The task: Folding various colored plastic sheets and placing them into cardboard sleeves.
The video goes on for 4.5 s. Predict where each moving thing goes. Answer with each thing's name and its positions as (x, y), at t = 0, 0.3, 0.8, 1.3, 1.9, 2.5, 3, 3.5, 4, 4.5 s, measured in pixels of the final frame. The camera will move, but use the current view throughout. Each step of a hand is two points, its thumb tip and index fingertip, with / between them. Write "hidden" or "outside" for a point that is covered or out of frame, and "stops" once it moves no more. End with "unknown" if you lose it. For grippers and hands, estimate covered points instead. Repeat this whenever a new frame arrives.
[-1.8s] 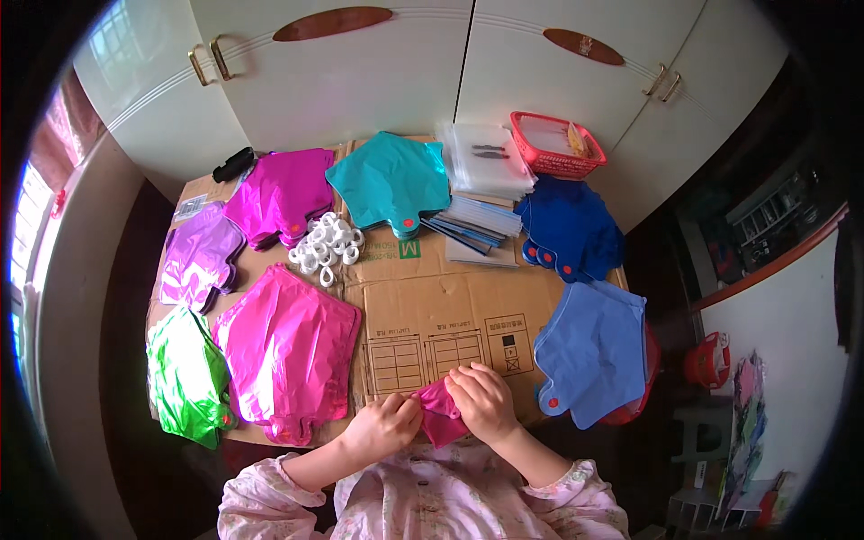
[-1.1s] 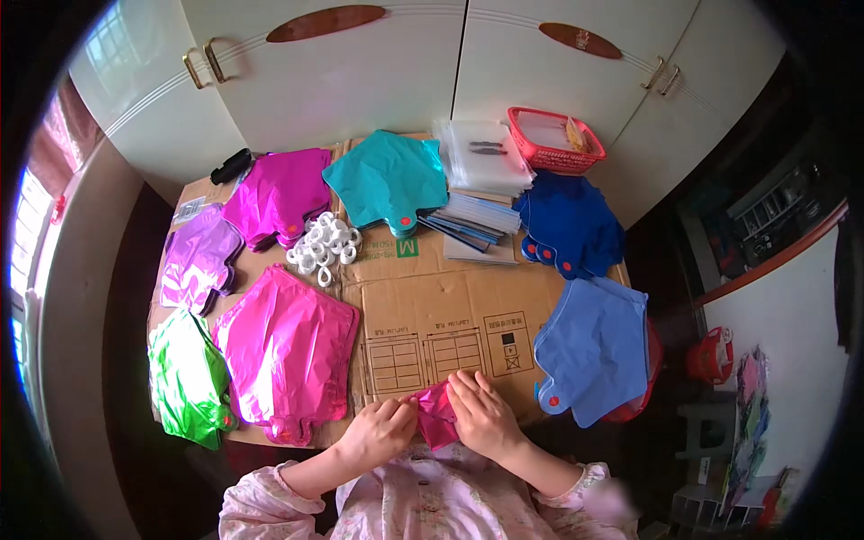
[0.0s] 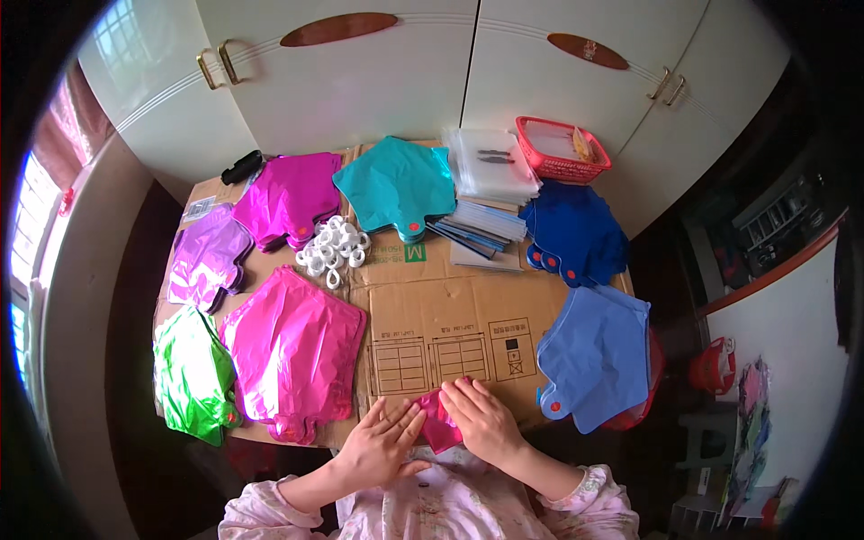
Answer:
folded pink foil balloon: (437, 420) (436, 417) (434, 424) (431, 424) (432, 423) (431, 423) (429, 424) (460, 390) (407, 359) (412, 362)
cardboard sleeve with blue barcode flap: hidden hidden hidden hidden hidden (485, 265) (497, 267) (421, 349) (414, 351) (419, 345)
left hand: (428, 461)/(421, 413) (380, 379)/(381, 351) (464, 272)/(457, 269) (466, 265)/(463, 258) (467, 265)/(462, 255) (467, 260)/(464, 254) (470, 255)/(468, 253) (367, 404)/(381, 394) (397, 430)/(395, 405) (419, 432)/(413, 394)
right hand: (455, 416)/(445, 393) (443, 436)/(444, 395) (443, 448)/(444, 401) (446, 449)/(443, 403) (446, 444)/(444, 401) (446, 442)/(445, 402) (439, 444)/(439, 406) (470, 397)/(470, 396) (405, 351)/(400, 336) (410, 362)/(408, 339)

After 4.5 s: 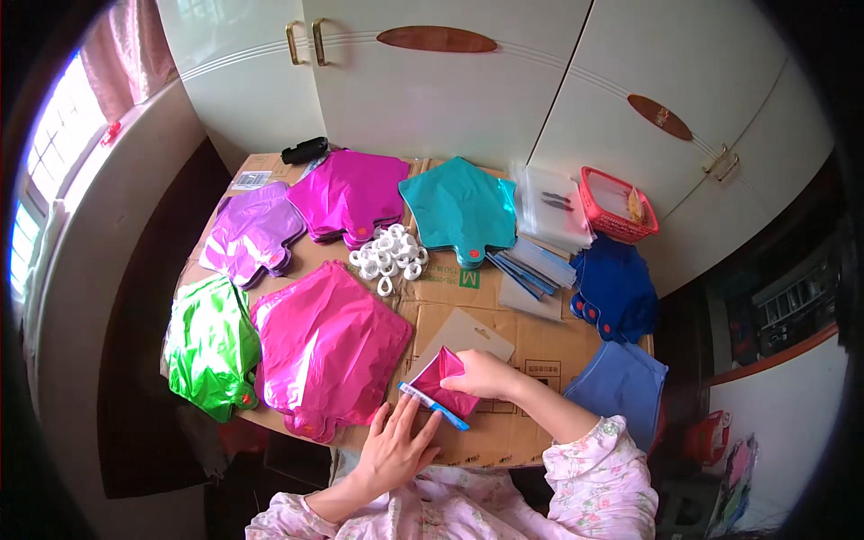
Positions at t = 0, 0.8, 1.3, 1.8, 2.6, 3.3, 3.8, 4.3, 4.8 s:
small white ribbon coil: hidden hidden hidden hidden hidden (439, 315) (453, 351) hidden hidden
left hand: (436, 450)/(440, 414) (446, 455)/(456, 416) (444, 453)/(455, 417) (446, 453)/(456, 418) (464, 456)/(470, 411) stops
right hand: (442, 382)/(443, 359) (449, 367)/(434, 345) (450, 356)/(452, 323) (448, 380)/(447, 350) (430, 280)/(427, 273) (444, 320)/(448, 316) (456, 356)/(459, 330) (454, 374)/(453, 366) (455, 380)/(449, 376)

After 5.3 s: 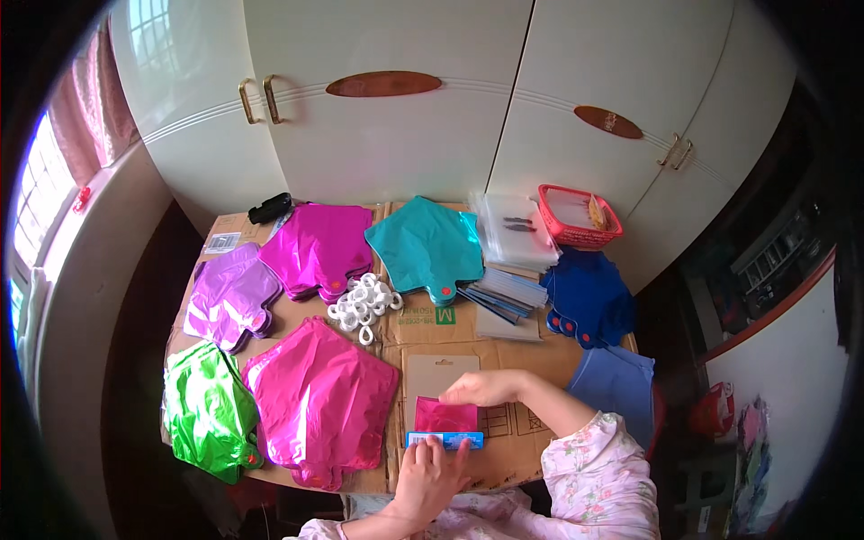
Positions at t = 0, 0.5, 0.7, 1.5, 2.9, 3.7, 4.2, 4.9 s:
folded pink foil balloon: (445, 417) (444, 416) (444, 416) (448, 413) (440, 427) (457, 438) (457, 418) (471, 403)
cardboard sleeve with blue barcode flap: (444, 401) (440, 402) (441, 402) (444, 400) (443, 413) (461, 426) (470, 406) (474, 393)
clear plastic bag: hidden hidden hidden (511, 227) (513, 374) (491, 374) (490, 366) (478, 368)
left hand: (465, 476)/(469, 439) (447, 461)/(465, 440) (448, 463)/(464, 442) (461, 452)/(470, 436) (435, 462)/(448, 443) (447, 475)/(460, 459) (456, 452)/(474, 434) (464, 445)/(480, 421)
right hand: (443, 403)/(437, 405) (441, 410)/(444, 407) (441, 409)/(439, 405) (528, 246)/(516, 234) (499, 380)/(499, 382) (469, 404)/(467, 400) (465, 413)/(460, 403) (491, 442)/(486, 430)

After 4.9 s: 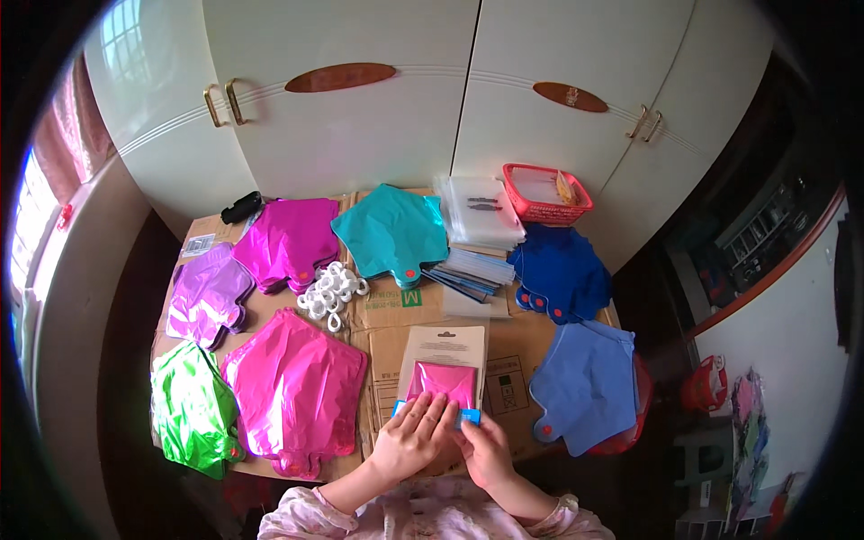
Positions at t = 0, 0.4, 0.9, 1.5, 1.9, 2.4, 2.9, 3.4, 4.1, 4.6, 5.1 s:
folded pink foil balloon: (443, 385) (448, 389) (440, 389) (435, 395) (437, 391) (446, 400) (448, 397) (437, 389) (421, 388) (427, 386) (435, 407)
cardboard sleeve with blue barcode flap: (444, 374) (447, 371) (440, 371) (433, 376) (434, 372) (444, 380) (448, 378) (435, 372) (418, 369) (427, 370) (442, 389)
clear plastic bag: (447, 348) (446, 345) (438, 350) (431, 359) (432, 358) (445, 368) (448, 370) (434, 361) (417, 362) (428, 364) (443, 388)
left hand: (438, 428)/(452, 402) (411, 418)/(409, 398) (405, 415)/(411, 417) (419, 421)/(412, 408) (420, 420)/(413, 411) (428, 423)/(422, 415) (430, 424)/(427, 416) (418, 421)/(417, 418) (401, 414)/(400, 416) (414, 421)/(415, 411) (413, 433)/(416, 427)
right hand: (466, 423)/(460, 411) (474, 423)/(466, 417) (472, 420)/(463, 420) (462, 417)/(462, 425) (462, 415)/(463, 418) (456, 415)/(466, 402) (450, 418)/(461, 412) (459, 409)/(474, 398) (455, 421)/(462, 402) (453, 421)/(461, 407) (480, 402)/(476, 380)

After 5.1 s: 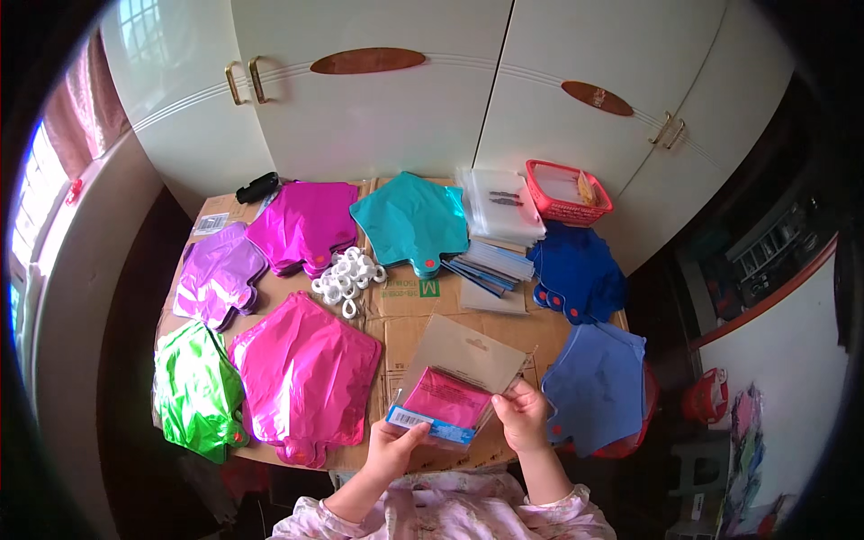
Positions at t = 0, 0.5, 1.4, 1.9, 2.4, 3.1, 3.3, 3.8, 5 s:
folded pink foil balloon: (447, 400) (451, 401) (446, 391) (431, 431) (428, 432) (426, 442) (429, 445) (433, 425) (437, 391)
cardboard sleeve with blue barcode flap: (455, 382) (461, 384) (452, 373) (448, 418) (446, 419) (446, 431) (448, 434) (443, 412) (440, 379)
clear plastic bag: (456, 381) (462, 384) (453, 373) (451, 418) (449, 419) (448, 430) (450, 433) (444, 413) (440, 382)
left hand: (422, 425)/(426, 419) (430, 427)/(432, 420) (425, 420)/(425, 414) (397, 448)/(399, 445) (395, 448)/(400, 442) (392, 452)/(396, 447) (393, 455)/(396, 450) (402, 447)/(400, 436) (415, 437)/(428, 418)
right hand: (493, 398)/(490, 375) (495, 395)/(499, 377) (465, 419)/(464, 397) (506, 392)/(498, 380) (501, 394)/(492, 386) (497, 415)/(489, 401) (502, 419)/(486, 405) (487, 391)/(484, 387) (476, 380)/(469, 374)

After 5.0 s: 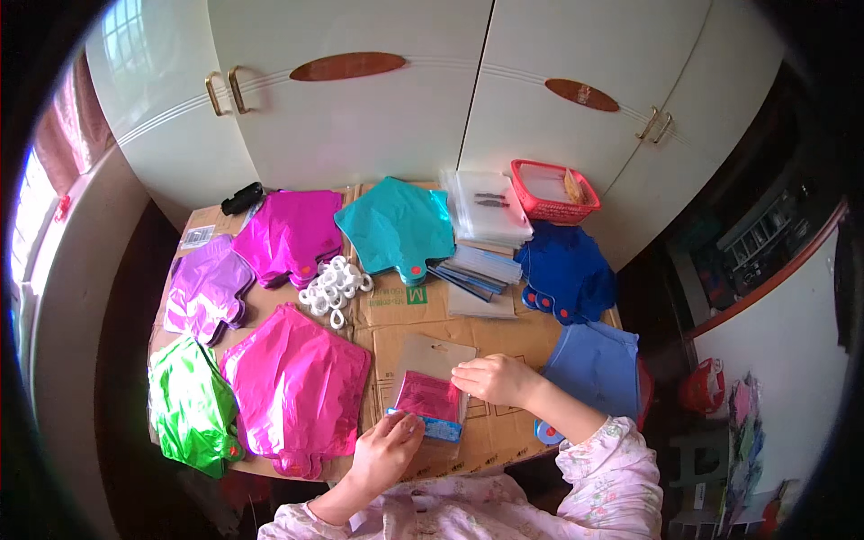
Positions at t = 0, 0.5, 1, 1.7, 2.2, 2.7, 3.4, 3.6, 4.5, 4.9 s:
thin translucent straw: hidden hidden (499, 262) (431, 450) (461, 407) (458, 387) (452, 375) stops
left hand: (409, 444)/(420, 426) (415, 434)/(419, 416) (411, 429)/(417, 415) (413, 433)/(417, 417) (414, 436)/(416, 424) (419, 439)/(433, 413) (416, 437)/(430, 412) (429, 456)/(437, 436) (454, 445)/(454, 433) (454, 444)/(451, 438)
right hand: (467, 385)/(460, 380) (502, 274)/(506, 269) (504, 276)/(510, 271) (442, 478)/(440, 472) (458, 441)/(457, 434) (459, 456)/(458, 423) (461, 426)/(456, 416) (463, 423)/(455, 415) (472, 419)/(452, 414) (470, 419)/(452, 414)

